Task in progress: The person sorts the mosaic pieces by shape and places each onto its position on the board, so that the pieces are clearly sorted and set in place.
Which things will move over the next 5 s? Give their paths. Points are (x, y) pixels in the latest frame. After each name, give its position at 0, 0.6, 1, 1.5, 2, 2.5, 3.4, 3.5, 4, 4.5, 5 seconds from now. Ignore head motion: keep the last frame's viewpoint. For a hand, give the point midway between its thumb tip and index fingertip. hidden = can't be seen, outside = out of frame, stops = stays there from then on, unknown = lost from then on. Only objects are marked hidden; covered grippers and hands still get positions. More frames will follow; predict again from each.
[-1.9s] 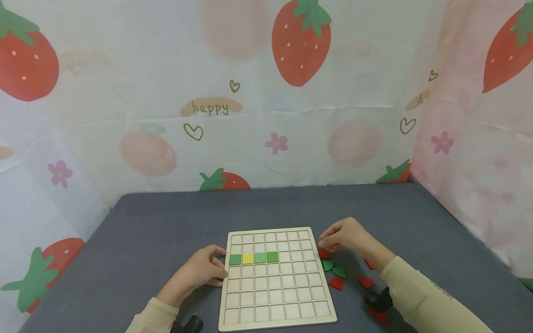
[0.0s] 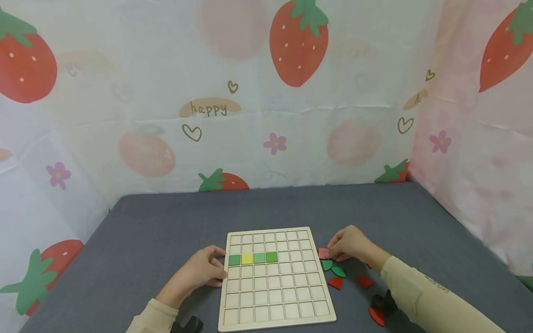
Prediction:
red square tile: (324, 253) (324, 247) (307, 247) (295, 250) (288, 252) (284, 254) stops
right hand: (320, 248) (319, 239) (304, 238) (291, 240) (286, 241) (281, 244) (282, 247) (281, 247) (295, 236) (325, 231) (347, 230)

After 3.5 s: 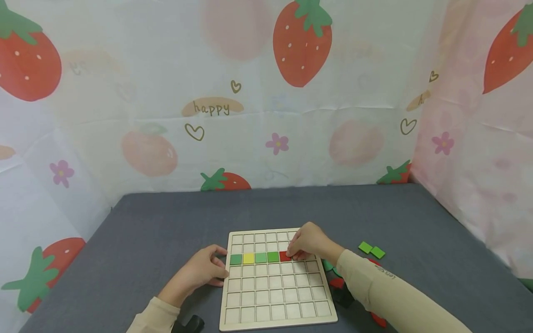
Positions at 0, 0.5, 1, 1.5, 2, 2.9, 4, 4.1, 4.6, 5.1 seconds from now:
green square tile: (377, 253) (377, 253) (377, 253) (377, 253) (377, 253) (377, 254) (375, 257) (374, 256) (355, 254) (329, 253)
right hand: (283, 247) (296, 237) (327, 231) (349, 231) (365, 233) (367, 244) (367, 250) (367, 248) (348, 246) (324, 244)

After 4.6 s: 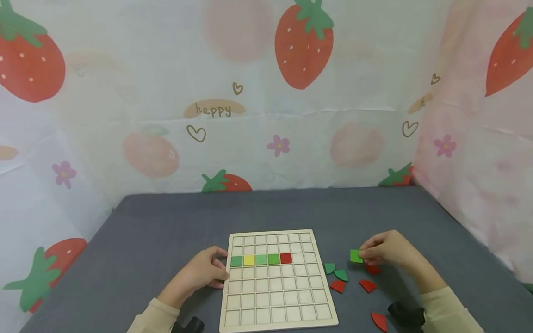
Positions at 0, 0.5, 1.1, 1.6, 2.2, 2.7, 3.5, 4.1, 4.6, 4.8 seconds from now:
green square tile: (356, 256) (330, 255) (306, 254) (300, 256) stops
right hand: (349, 248) (325, 246) (302, 244) (296, 246) (296, 248) (304, 234) (346, 228) (357, 234) (357, 241) (357, 242)

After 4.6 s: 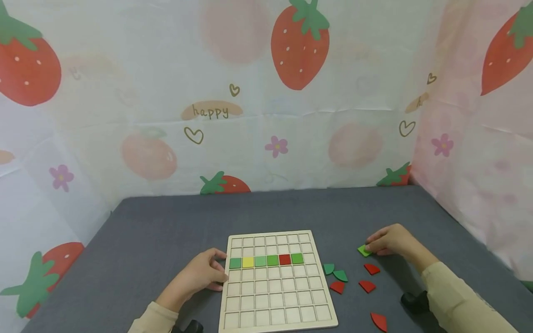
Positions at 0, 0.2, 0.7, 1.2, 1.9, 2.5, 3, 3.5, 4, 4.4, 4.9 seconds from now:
green square tile: (365, 251) (364, 250) (363, 250) (359, 248) (330, 250) (312, 255) (309, 257) stops
right hand: (356, 241) (356, 242) (356, 245) (353, 241) (324, 240) (308, 245) (305, 248) (305, 249) (308, 246) (321, 251) (320, 260)

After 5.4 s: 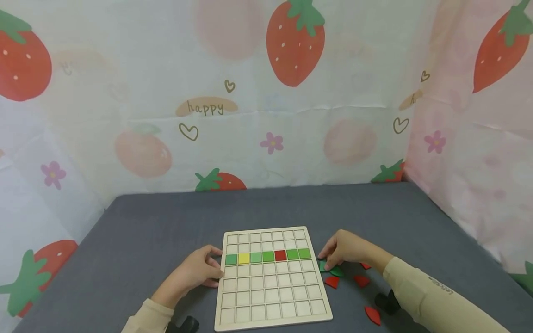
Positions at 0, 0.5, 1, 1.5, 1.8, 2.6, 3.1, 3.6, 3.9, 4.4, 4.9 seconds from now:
green quarter-circle tile: (323, 265) (325, 266) (294, 262) (252, 270) (242, 270) (231, 270) stops
right hand: (315, 258) (316, 255) (289, 251) (253, 259) (241, 259) (232, 260) (236, 261) (264, 245) (290, 242) (317, 250) (326, 258)

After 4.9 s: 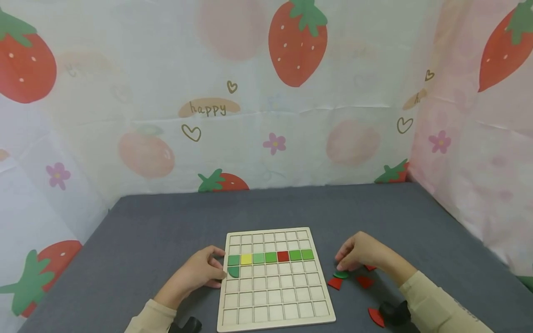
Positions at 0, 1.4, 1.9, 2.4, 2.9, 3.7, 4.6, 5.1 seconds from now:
green quarter-circle tile: (341, 274) (327, 263) (298, 263) (277, 261) (260, 264) (247, 270) stops
right hand: (329, 260) (321, 254) (295, 253) (274, 253) (259, 253) (247, 259) (250, 261) (268, 251)

